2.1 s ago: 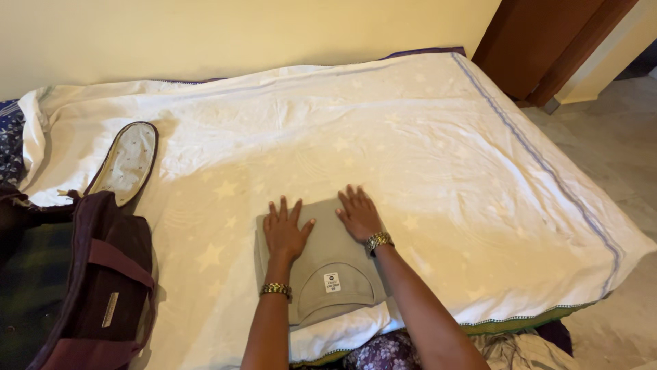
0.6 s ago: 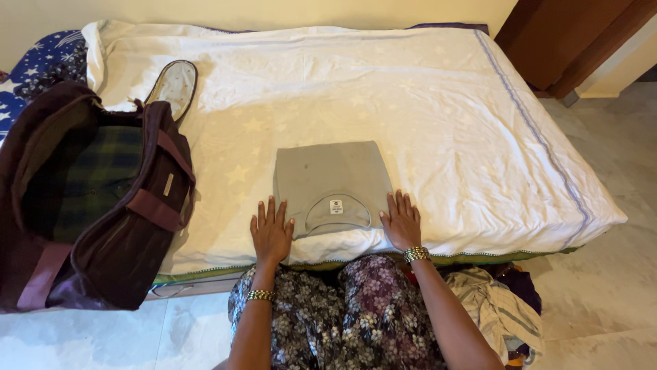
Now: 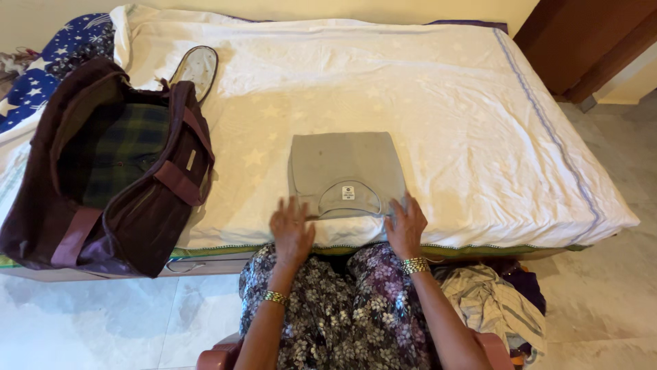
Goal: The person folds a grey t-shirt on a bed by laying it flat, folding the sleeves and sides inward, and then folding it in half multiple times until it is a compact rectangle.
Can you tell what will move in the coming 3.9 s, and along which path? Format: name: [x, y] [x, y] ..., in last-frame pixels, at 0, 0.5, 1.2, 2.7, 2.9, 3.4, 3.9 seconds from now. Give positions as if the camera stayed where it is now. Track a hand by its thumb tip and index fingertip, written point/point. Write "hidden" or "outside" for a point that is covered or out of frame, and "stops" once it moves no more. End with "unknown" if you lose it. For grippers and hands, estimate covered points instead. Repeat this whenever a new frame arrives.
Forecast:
left hand: [313, 222]/[307, 202] [315, 220]/[319, 209] [324, 220]/[321, 213] [340, 217]/[328, 192] [330, 212]/[310, 191] [313, 219]/[289, 198] [341, 185]/[324, 167]
right hand: [383, 218]/[392, 198] [371, 216]/[361, 207] [368, 214]/[361, 207] [340, 210]/[339, 189] stops

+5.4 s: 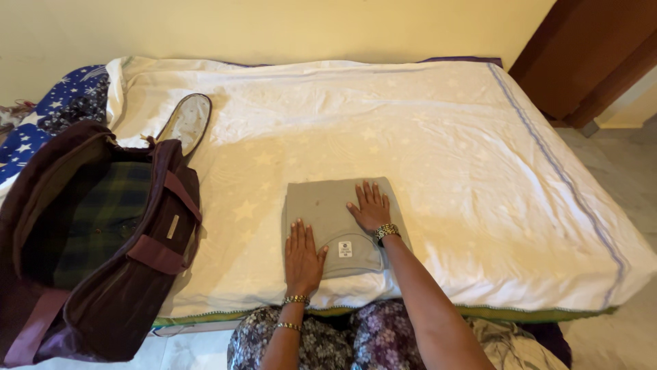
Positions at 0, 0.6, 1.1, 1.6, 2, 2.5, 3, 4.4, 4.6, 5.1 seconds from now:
left hand: [326, 245]/[307, 224] [329, 257]/[305, 234] [324, 265]/[302, 241] [321, 270]/[300, 245] [314, 253]/[306, 239] [317, 210]/[303, 192] [342, 186]/[329, 167] [304, 217]/[297, 195] [303, 235]/[298, 210] [301, 270]/[298, 248]
right hand: [349, 205]/[358, 184] [375, 239]/[379, 217] [381, 249]/[386, 226] [382, 254]/[390, 230] [388, 235]/[395, 232] [360, 205]/[368, 187] [347, 181]/[348, 165] [339, 201]/[343, 179] [345, 213]/[348, 191] [365, 245]/[364, 221]

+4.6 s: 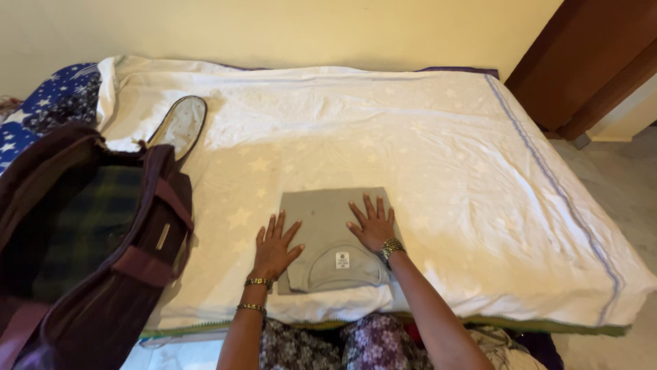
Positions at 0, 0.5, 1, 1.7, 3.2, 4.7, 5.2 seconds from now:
grey t-shirt: [338, 238] [338, 238] [338, 238] [338, 238] [361, 321] [339, 252] [341, 248]
left hand: [304, 248]/[299, 222] [302, 285]/[299, 262] [301, 284]/[298, 274] [294, 283]/[286, 269] [277, 334]/[289, 322] [302, 282]/[287, 262] [317, 290]/[295, 266]
right hand: [347, 226]/[350, 203] [367, 259]/[366, 235] [373, 283]/[379, 254] [388, 286]/[389, 259] [444, 315]/[443, 307] [381, 244]/[391, 230] [384, 274]/[397, 256]

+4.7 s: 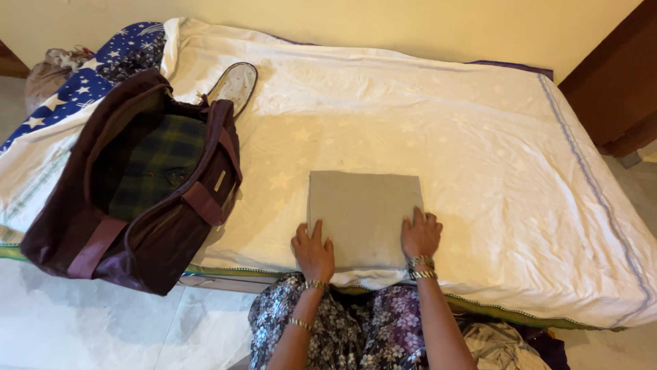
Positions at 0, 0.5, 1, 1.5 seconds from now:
left hand: [329, 240]/[318, 220] [342, 249]/[324, 225] [378, 263]/[359, 229] [378, 266]/[364, 235]
right hand: [405, 219]/[416, 208] [404, 246]/[419, 231] [363, 243]/[362, 219] [363, 209]/[366, 190]

